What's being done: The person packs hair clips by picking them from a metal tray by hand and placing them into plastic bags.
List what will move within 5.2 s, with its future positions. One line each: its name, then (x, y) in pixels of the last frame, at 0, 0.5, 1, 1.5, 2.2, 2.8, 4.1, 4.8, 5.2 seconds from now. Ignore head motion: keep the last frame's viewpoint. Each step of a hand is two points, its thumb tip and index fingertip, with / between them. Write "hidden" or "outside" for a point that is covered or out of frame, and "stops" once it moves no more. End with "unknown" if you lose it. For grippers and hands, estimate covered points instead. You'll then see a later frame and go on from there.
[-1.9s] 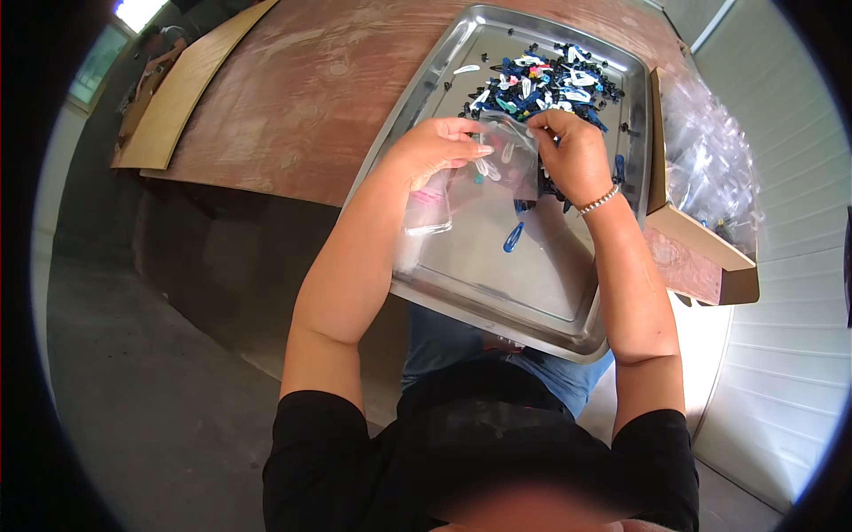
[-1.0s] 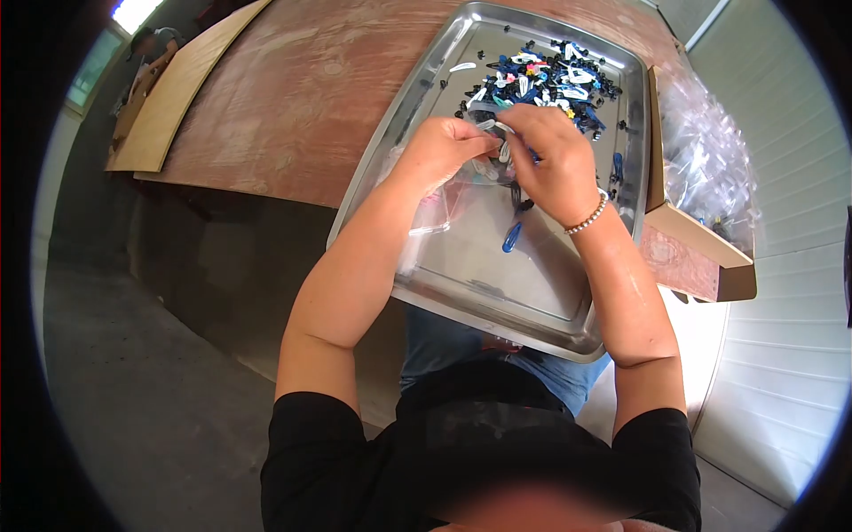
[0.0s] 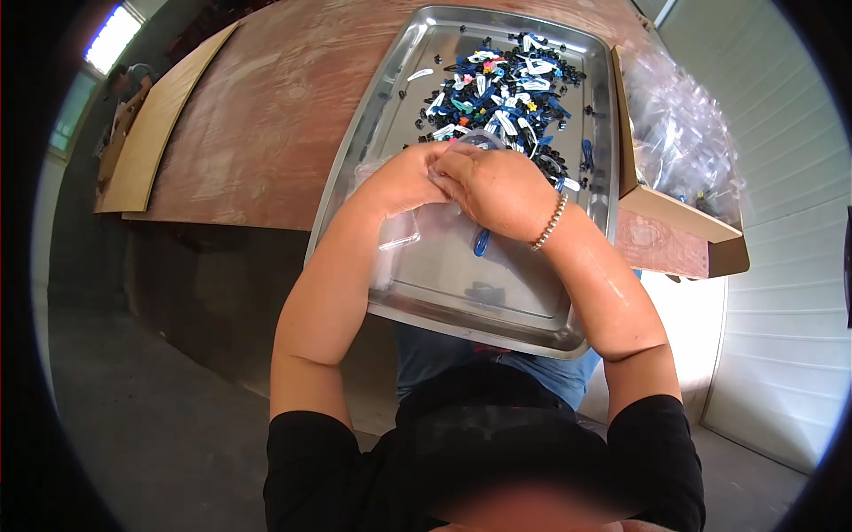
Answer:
clear plastic bag: (477, 142) (470, 138) (457, 137) (458, 145) (465, 148) (449, 136) (452, 135) (466, 142) (468, 153)
left hand: (466, 200)/(477, 156) (465, 197)/(477, 165) (465, 177)/(467, 157) (463, 184)/(467, 164) (468, 188)/(471, 167) (462, 166)/(469, 152) (455, 146)/(468, 148) (473, 165)/(477, 162) (474, 180)/(479, 169)
right hand: (448, 183)/(450, 175) (443, 180)/(446, 171) (561, 144)/(563, 133) (534, 160)/(535, 152) (489, 134)/(486, 126) (547, 133)/(550, 131) (526, 143)/(531, 135) (546, 179)/(544, 164) (507, 149)/(504, 129)

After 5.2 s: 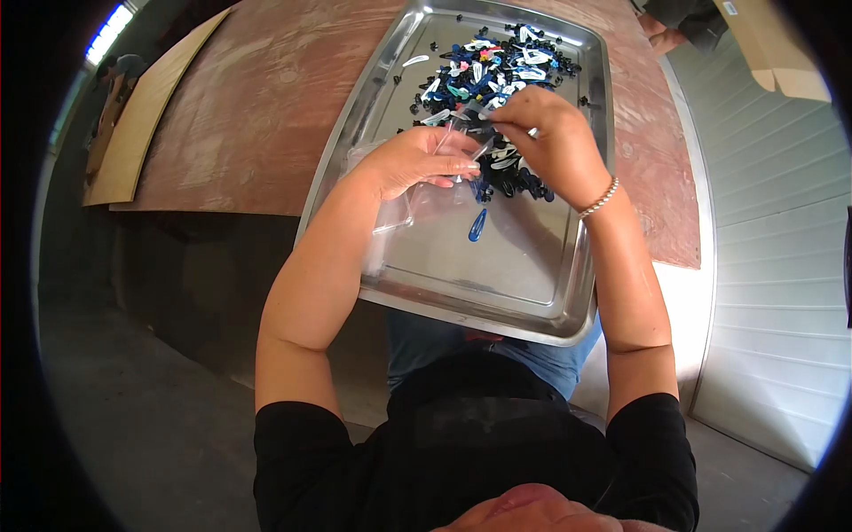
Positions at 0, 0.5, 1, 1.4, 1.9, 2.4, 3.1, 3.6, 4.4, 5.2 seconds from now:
clear plastic bag: (465, 136) (488, 167) (494, 173) (493, 156) (491, 147) (531, 195) (709, 133) (695, 126) stops
shallow open cardboard box: (772, 47) (772, 47) (772, 47) (688, 144) (689, 180) (677, 175) (677, 175) (677, 175) (674, 177) (666, 160)
bunch of snap hair clips: hidden (486, 179) (493, 193) (486, 176) (479, 175) (512, 214) (700, 137) (688, 131) stops
left hand: (472, 162)/(476, 152) (476, 168)/(490, 173) (475, 195)/(489, 187) (473, 177)/(475, 176) (481, 169)/(486, 170) (517, 203)/(524, 198) (471, 232)/(487, 206) (406, 328)/(409, 284) (419, 324)/(410, 301) (413, 331)/(406, 312)
right hand: (507, 131)/(504, 111) (515, 158)/(516, 151) (507, 173)/(511, 174) (634, 159)/(666, 136) (621, 210)/(629, 219) (582, 230)/(606, 170) (738, 127)/(735, 132) (738, 129)/(741, 124) (677, 220)/(675, 242) (671, 394)/(674, 391)

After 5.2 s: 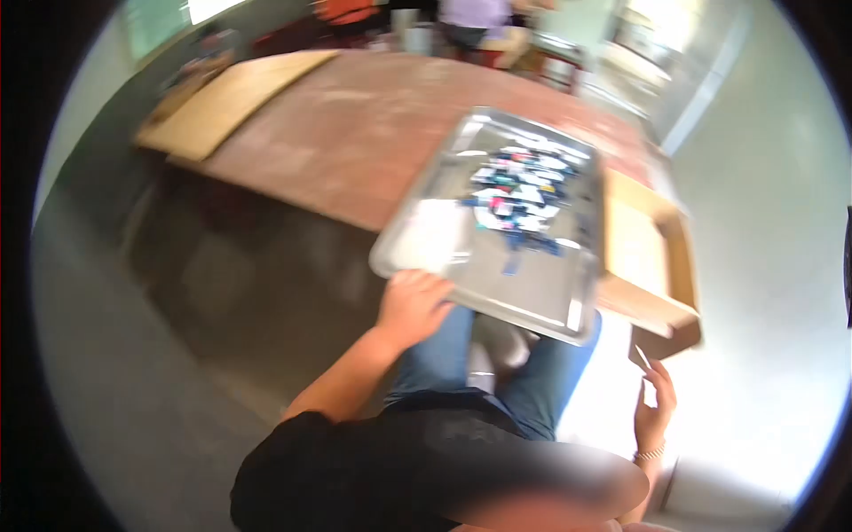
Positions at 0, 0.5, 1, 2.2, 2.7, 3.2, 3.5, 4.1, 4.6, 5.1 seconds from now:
clear plastic bag: hidden hidden hidden hidden hidden (508, 240) (508, 240) (489, 246) (492, 237) (503, 233)
left hand: (449, 308)/(450, 288) (456, 305)/(463, 287) (447, 319)/(456, 291) (377, 364)/(335, 358) (371, 372)/(327, 369) (390, 234)/(337, 202) (450, 181)/(446, 145) (473, 249)/(470, 236) (488, 230)/(487, 209) (517, 207)/(505, 196)
right hand: (645, 384)/(647, 376) (563, 426)/(567, 417) (644, 441)/(656, 431) (598, 295)/(600, 284) (656, 290)/(648, 276) (658, 239)/(653, 207) (602, 204)/(595, 185) (504, 248)/(501, 238) (517, 222)/(518, 216) (515, 243)/(516, 240)

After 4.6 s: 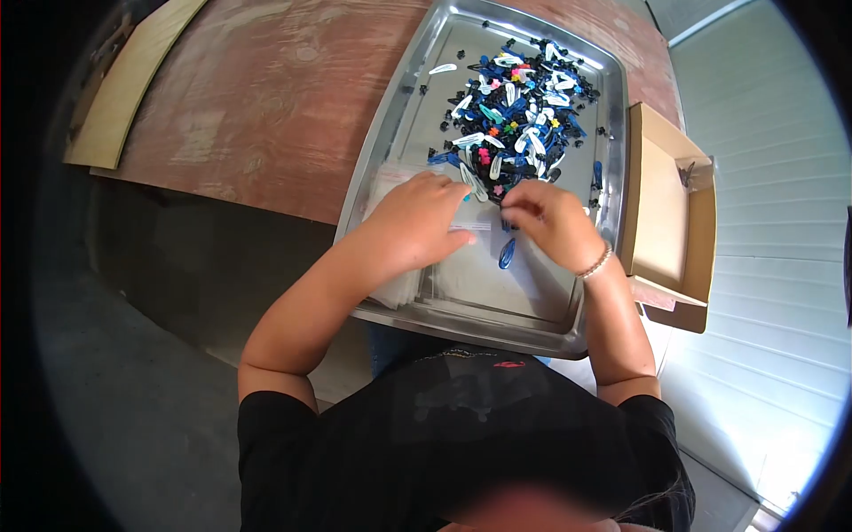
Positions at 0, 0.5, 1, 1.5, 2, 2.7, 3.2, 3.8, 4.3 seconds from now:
clear plastic bag: (473, 246) (489, 229) (510, 214) (508, 201) (518, 205) (514, 189) (482, 137) (479, 150) (488, 162)
left hand: (466, 236)/(464, 195) (512, 193)/(491, 162) (510, 202)/(507, 210) (495, 211)/(492, 219) (494, 223)/(504, 204) (506, 223)/(512, 206) (488, 167)/(489, 155) (488, 164)/(488, 155) (496, 185)/(490, 173)
right hand: (510, 217)/(512, 203) (506, 232)/(507, 226) (529, 204)/(534, 190) (513, 211)/(515, 194) (506, 223)/(506, 214) (528, 206)/(527, 201) (572, 64)/(579, 62) (563, 107)/(559, 117) (597, 132)/(580, 129)

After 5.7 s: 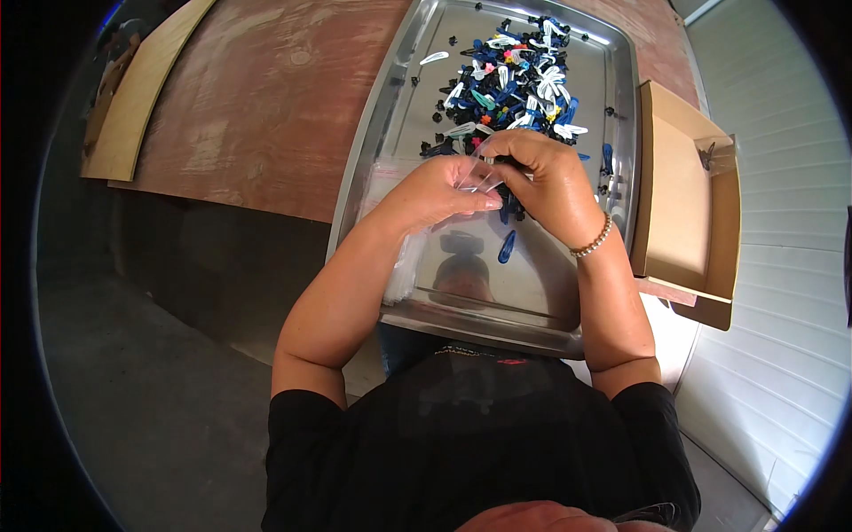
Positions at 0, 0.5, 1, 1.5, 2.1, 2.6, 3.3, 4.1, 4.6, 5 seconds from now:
clear plastic bag: (477, 177) (480, 190) (482, 165) (485, 159) (487, 158) (488, 158) (496, 170) (725, 170) (717, 167) (717, 167)
blue snap hair clip: hidden hidden hidden hidden (576, 183) (588, 138) hidden hidden hidden hidden
left hand: (494, 206)/(499, 182) (495, 220)/(499, 197) (498, 204)/(504, 184) (498, 200)/(500, 182) (494, 194)/(496, 177) (493, 200)/(498, 179) (498, 216)/(515, 190) (495, 192)/(500, 180) (444, 132)/(449, 128) (451, 145)/(452, 145)
right hand: (500, 168)/(490, 150) (503, 197)/(494, 182) (569, 133)/(565, 128) (583, 167)/(579, 157) (584, 194)/(582, 185) (588, 161)/(591, 156) (523, 192)/(520, 176) (742, 177)/(757, 180) (555, 189)/(546, 170) (425, 258)/(407, 243)

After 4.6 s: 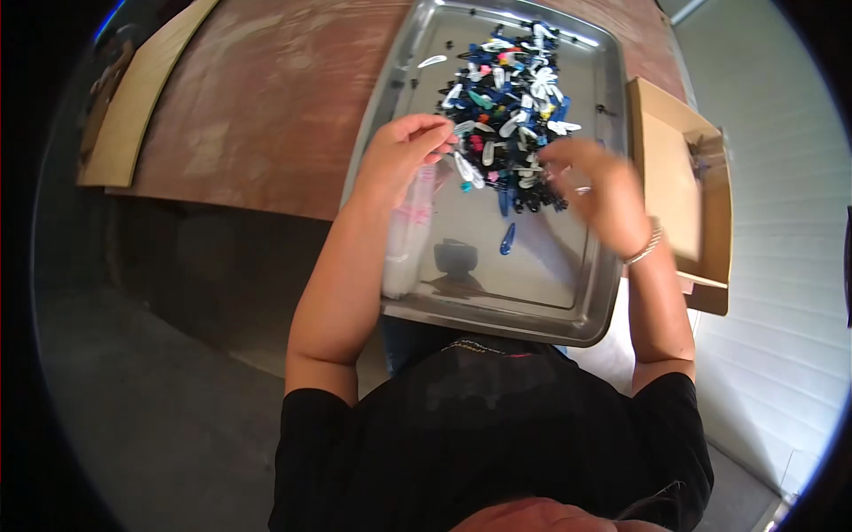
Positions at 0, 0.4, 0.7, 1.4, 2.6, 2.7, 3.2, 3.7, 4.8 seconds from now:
clear plastic bag: hidden (415, 215) (424, 205) (469, 187) (488, 185) (491, 181) (479, 146) (487, 151) (484, 151)
left hand: (447, 127)/(451, 124) (454, 140)/(453, 141) (459, 145)/(460, 144) (468, 181)/(473, 175) (486, 235)/(511, 192) (486, 233)/(509, 190) (482, 186)/(489, 164) stops
right hand: (554, 177)/(545, 159) (430, 250)/(412, 236) (435, 251)/(421, 240) (510, 174)/(501, 163) (486, 220)/(486, 213) (489, 207)/(490, 201) (577, 136)/(579, 126) (550, 159)/(551, 131) (572, 116)/(546, 119)

